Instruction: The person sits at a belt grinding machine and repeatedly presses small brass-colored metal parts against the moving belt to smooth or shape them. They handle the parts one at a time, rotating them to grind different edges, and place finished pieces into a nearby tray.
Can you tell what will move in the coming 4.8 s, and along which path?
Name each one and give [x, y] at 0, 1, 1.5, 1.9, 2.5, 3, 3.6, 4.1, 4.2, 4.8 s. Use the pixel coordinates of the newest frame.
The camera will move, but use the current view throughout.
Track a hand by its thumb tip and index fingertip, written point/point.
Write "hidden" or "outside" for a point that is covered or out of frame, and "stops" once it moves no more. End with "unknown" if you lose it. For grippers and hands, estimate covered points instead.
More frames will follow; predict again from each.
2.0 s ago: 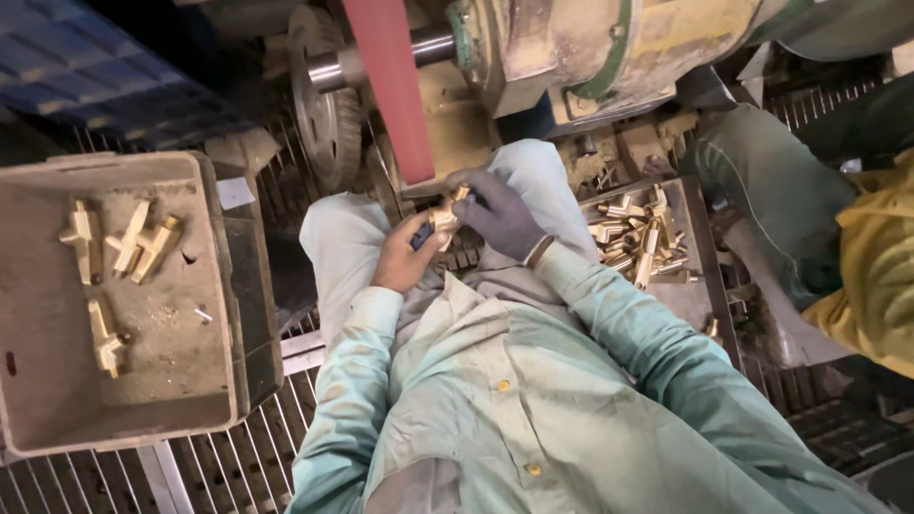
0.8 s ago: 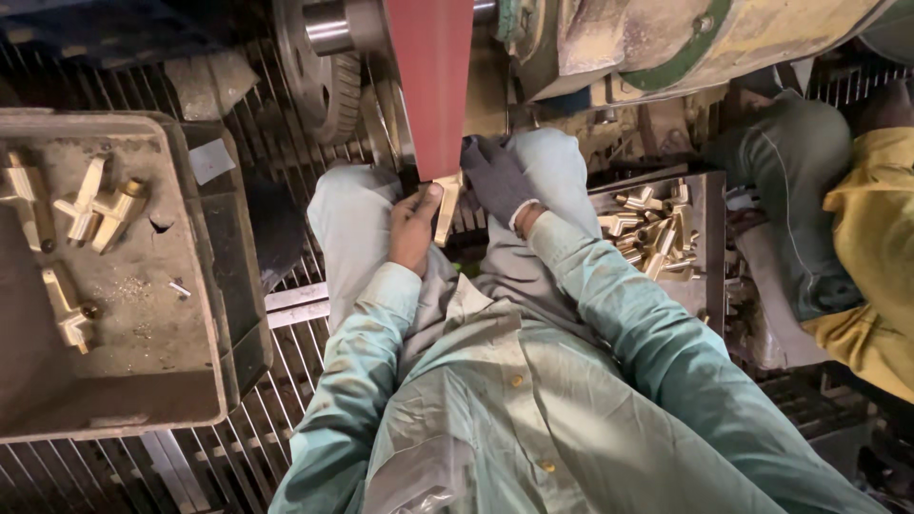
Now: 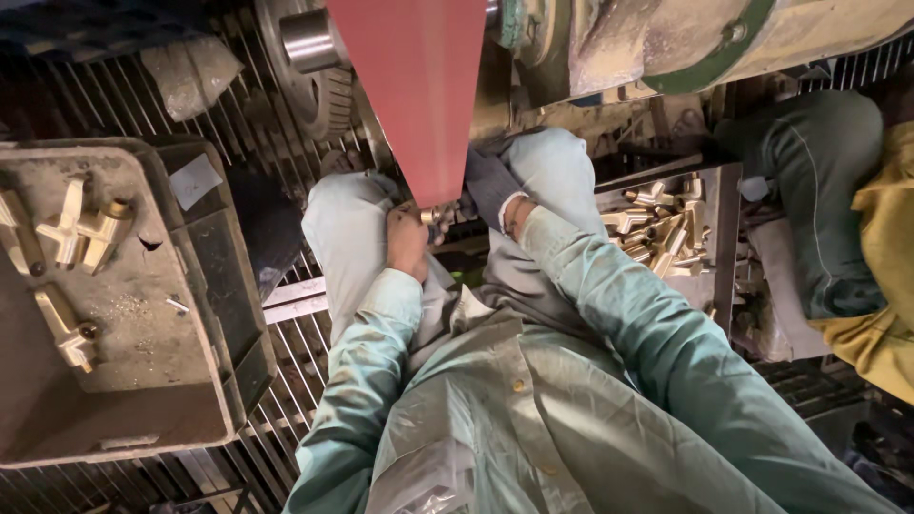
brass valve fitting: [436, 216] [452, 203] [442, 208] [426, 213] [438, 190] [479, 228] [459, 266] [428, 218] [428, 213] [433, 203]
small dark cloth pad: hidden hidden hidden hidden hidden [440, 251] [409, 234] [377, 218] [381, 208] [391, 178]
left hand: [429, 198]/[445, 204] [436, 212]/[443, 195] [426, 197]/[442, 207] [418, 188]/[434, 202] [422, 194]/[436, 197] [461, 249]/[456, 222] [421, 238]/[428, 222] [404, 208]/[402, 193] [405, 200]/[402, 182] [408, 170]/[399, 160]
right hand: [455, 162]/[449, 176] [473, 169]/[464, 155] [468, 174]/[460, 159] [449, 165]/[441, 173] [461, 154]/[448, 163] [493, 254]/[477, 220] [462, 296]/[449, 273] [447, 239]/[442, 216] [445, 233]/[438, 210] [448, 209]/[431, 209]

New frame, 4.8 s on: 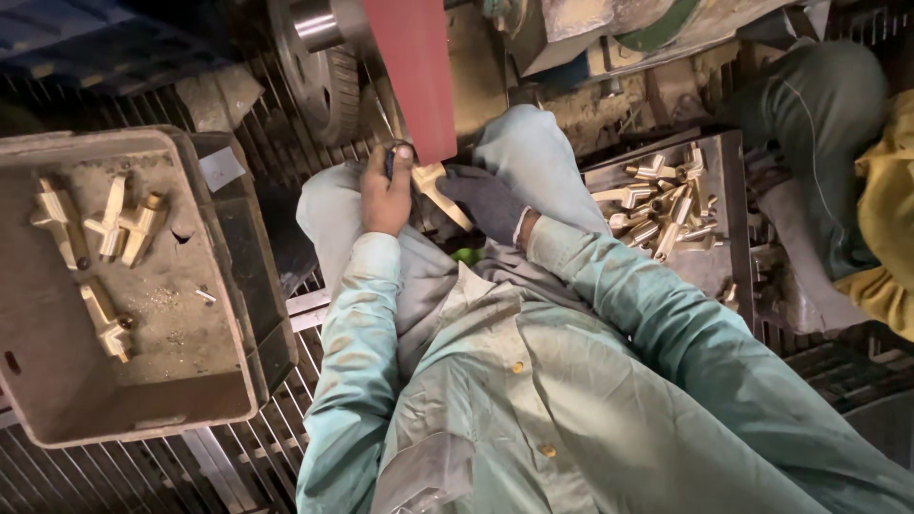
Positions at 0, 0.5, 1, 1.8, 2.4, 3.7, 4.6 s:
brass valve fitting: [430, 181] [432, 178] [435, 176] [428, 183] [436, 180] [437, 199] [439, 223]
small dark cloth pad: [390, 163] hidden hidden hidden hidden [382, 197] [323, 269]
left hand: [404, 152]/[397, 147] [397, 141]/[413, 147] [401, 144]/[419, 161] [392, 148]/[404, 147] [393, 150]/[410, 153] [393, 185]/[401, 180] [344, 261]/[319, 239]
right hand: [441, 181]/[427, 186] [446, 197]/[436, 171] [444, 188]/[427, 179] [441, 180]/[428, 192] [456, 194]/[445, 183] [468, 219]/[456, 210] [479, 224]/[465, 231]

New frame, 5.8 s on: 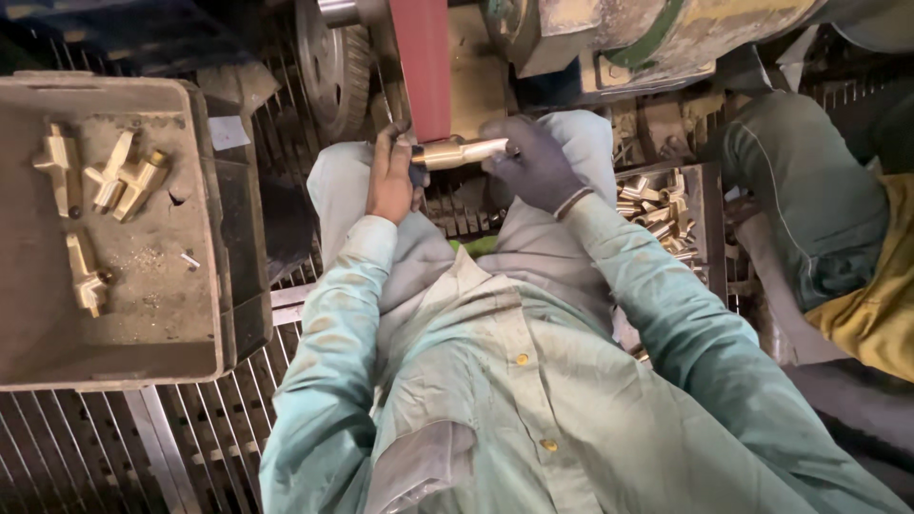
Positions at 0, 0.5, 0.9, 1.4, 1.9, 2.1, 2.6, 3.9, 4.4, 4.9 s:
small dark cloth pad: [417, 173] [423, 167] hidden hidden hidden hidden [419, 152] hidden [416, 156] hidden
right hand: [496, 159]/[488, 135] [490, 157]/[486, 143] [486, 143]/[489, 144] [491, 160]/[469, 139] [487, 156]/[481, 141] [485, 149]/[480, 145] [481, 161]/[485, 137] [480, 152]/[479, 145] [478, 163]/[475, 141] [473, 150]/[476, 148]

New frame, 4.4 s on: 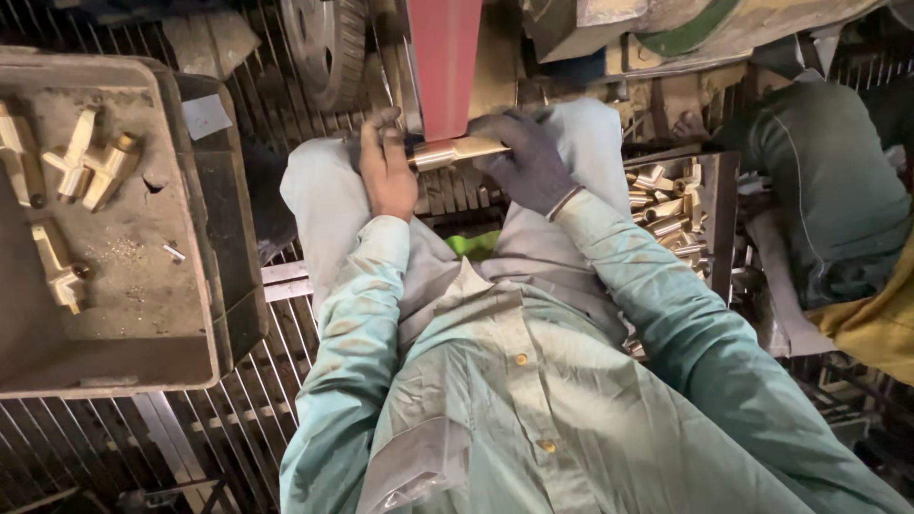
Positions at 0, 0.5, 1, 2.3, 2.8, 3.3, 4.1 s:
right hand: [479, 160]/[476, 136] [473, 144]/[475, 140] [475, 131]/[473, 136] [479, 147]/[486, 137] stops

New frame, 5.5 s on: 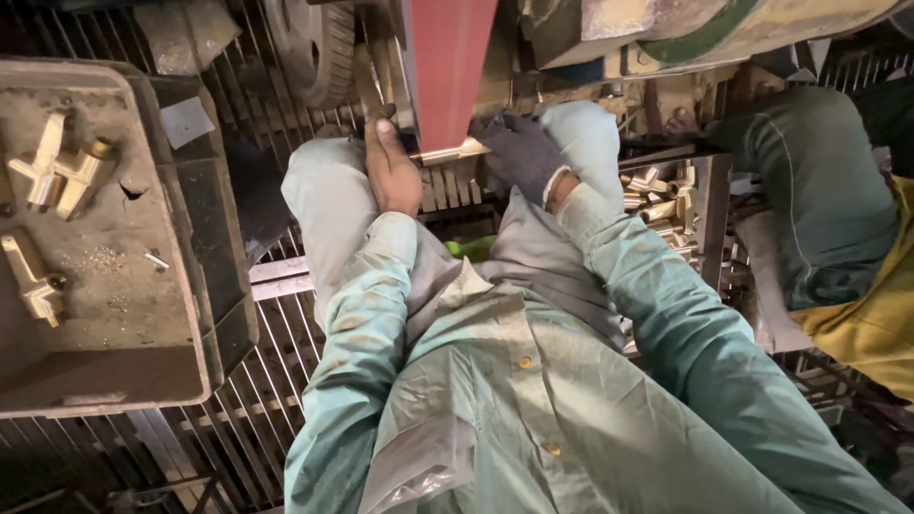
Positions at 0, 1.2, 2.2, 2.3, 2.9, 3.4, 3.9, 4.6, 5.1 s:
brass valve fitting: [456, 150] [453, 152] [452, 184] [452, 184] [453, 162] [451, 149] [451, 146] [452, 146] [459, 159]
small dark cloth pad: [408, 144] [404, 144] [391, 180] [389, 180] [404, 171] [405, 163] [408, 165] [407, 149] [404, 157]
left hand: [383, 124]/[389, 110] [374, 124]/[390, 108] [403, 168]/[379, 141] [402, 166]/[380, 140] [385, 146]/[381, 123] [378, 138]/[386, 126] [377, 133]/[392, 119] [378, 125]/[389, 108] [370, 135]/[377, 110]
right hand: [481, 139]/[474, 124] [483, 141]/[488, 136] [492, 188]/[483, 175] [490, 191]/[485, 169] [479, 173]/[481, 143] [481, 157]/[485, 135] [477, 140]/[481, 128] [479, 152]/[476, 133] [479, 172]/[484, 142]

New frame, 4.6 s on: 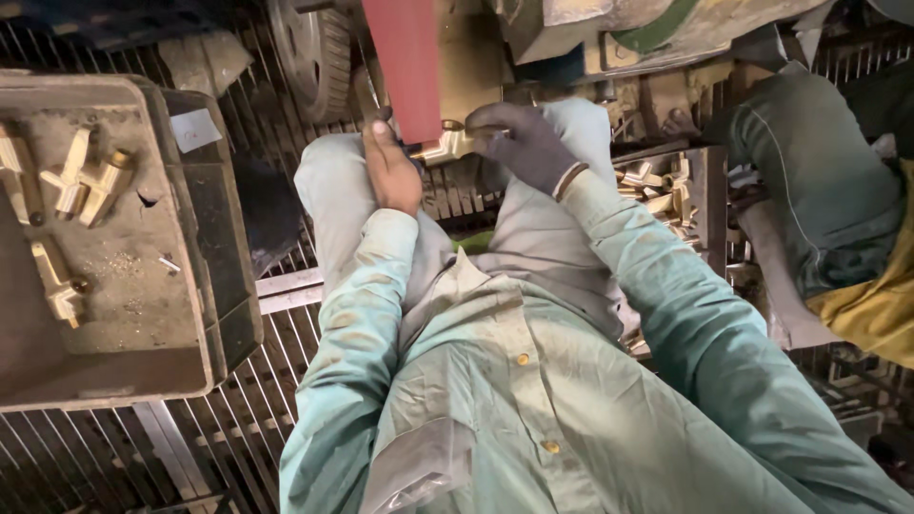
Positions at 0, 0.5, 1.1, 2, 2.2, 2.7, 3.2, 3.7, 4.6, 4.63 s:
brass valve fitting: [451, 143] [456, 153] [454, 144] [451, 150] [449, 152] [458, 197] [455, 204] [462, 200] [457, 175] [460, 172]
small dark cloth pad: [408, 148] [404, 154] [411, 154] [407, 149] [404, 153] [386, 194] [385, 195] [393, 202] [369, 191] [369, 191]
left hand: [379, 125]/[391, 110] [370, 134]/[377, 111] [376, 128]/[392, 112] [376, 125]/[387, 109] [373, 129]/[378, 113] [400, 179]/[394, 167] [393, 185]/[392, 169] [408, 192]/[400, 177] [370, 172]/[373, 162] [369, 172]/[371, 162]
right hand: [476, 146]/[473, 128] [475, 164]/[478, 134] [479, 148]/[487, 129] [476, 132]/[483, 136] [476, 140]/[475, 140] [483, 218]/[487, 182] [481, 213]/[484, 181] [474, 216]/[471, 179] [478, 208]/[470, 178] [480, 206]/[471, 179]

